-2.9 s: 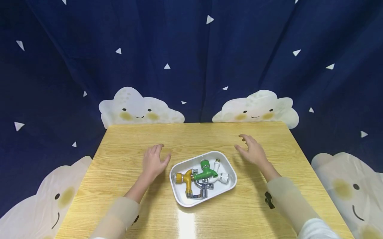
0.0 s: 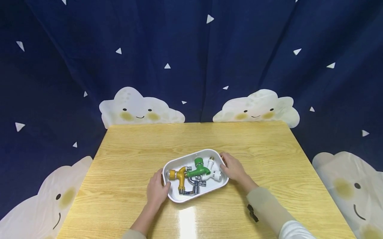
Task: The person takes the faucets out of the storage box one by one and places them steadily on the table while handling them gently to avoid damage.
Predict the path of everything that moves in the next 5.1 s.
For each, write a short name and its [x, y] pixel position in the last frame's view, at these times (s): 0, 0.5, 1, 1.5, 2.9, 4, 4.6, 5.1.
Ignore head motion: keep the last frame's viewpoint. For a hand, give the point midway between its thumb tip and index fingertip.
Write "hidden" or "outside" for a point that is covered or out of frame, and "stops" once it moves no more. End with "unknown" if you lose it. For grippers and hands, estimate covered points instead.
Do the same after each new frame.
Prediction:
white storage box: [196, 175] [190, 173] [185, 170] [181, 169] [175, 165] stops
green faucet: [199, 170] [195, 168] [191, 167] [188, 166] [183, 162] stops
white faucet: [212, 173] [207, 172] [202, 171] [199, 171] [193, 168] [191, 167] [191, 167] [191, 164]
yellow faucet: [181, 176] [176, 172] [171, 169] [169, 165] [164, 162] stops
chrome faucet: [195, 187] [189, 184] [183, 181] [179, 179] [173, 176] stops
left hand: [167, 175] [163, 170] [158, 165] [157, 161] [151, 157] [150, 155] unknown
right hand: [221, 160] [217, 160] [213, 160] [211, 161] [204, 158] [203, 157] [203, 157] [202, 152]

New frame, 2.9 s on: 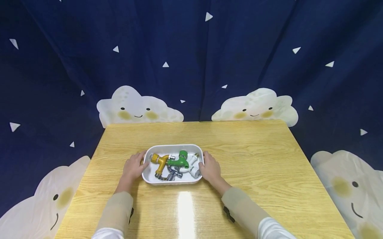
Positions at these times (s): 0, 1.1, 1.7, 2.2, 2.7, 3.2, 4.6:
right hand: [203, 158] [202, 157] [201, 157] [201, 152] [186, 147] [176, 155] [174, 162]

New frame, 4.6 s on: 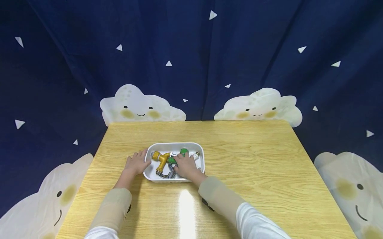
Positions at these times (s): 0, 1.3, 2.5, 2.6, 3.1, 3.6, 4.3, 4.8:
green faucet: [181, 158] [184, 158] [191, 139] [194, 138] [207, 135] [216, 138] [221, 144] [221, 147]
right hand: [176, 162] [180, 160] [187, 141] [190, 140] [202, 136] [211, 139] [217, 145] [216, 147]

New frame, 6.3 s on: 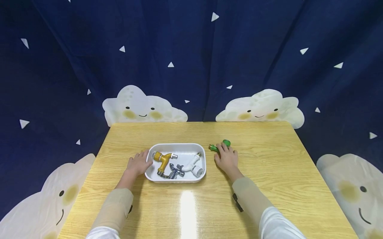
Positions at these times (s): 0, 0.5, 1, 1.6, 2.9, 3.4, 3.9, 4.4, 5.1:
right hand: [218, 149] [208, 143] [193, 149] [186, 160] [187, 165] [189, 167] [189, 168] [188, 167] [185, 163]

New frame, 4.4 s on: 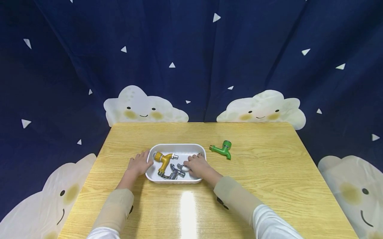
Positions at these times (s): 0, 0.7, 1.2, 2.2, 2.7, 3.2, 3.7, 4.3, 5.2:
white faucet: [189, 168] [187, 164] [187, 160] [205, 143] [219, 141] [233, 142] [244, 146] [248, 149] [247, 150]
right hand: [189, 167] [186, 163] [185, 159] [203, 142] [217, 139] [232, 140] [243, 143] [248, 147] [247, 148]

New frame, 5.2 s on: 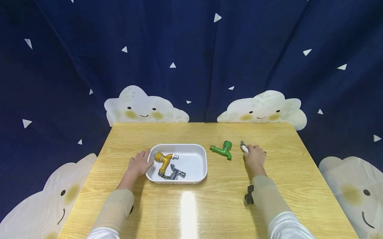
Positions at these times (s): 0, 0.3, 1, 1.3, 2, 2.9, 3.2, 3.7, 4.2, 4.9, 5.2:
right hand: [248, 149] [247, 150] [247, 148] [244, 143] [220, 139] [191, 149] [184, 154] [177, 161] [173, 166] [171, 169] [171, 169]

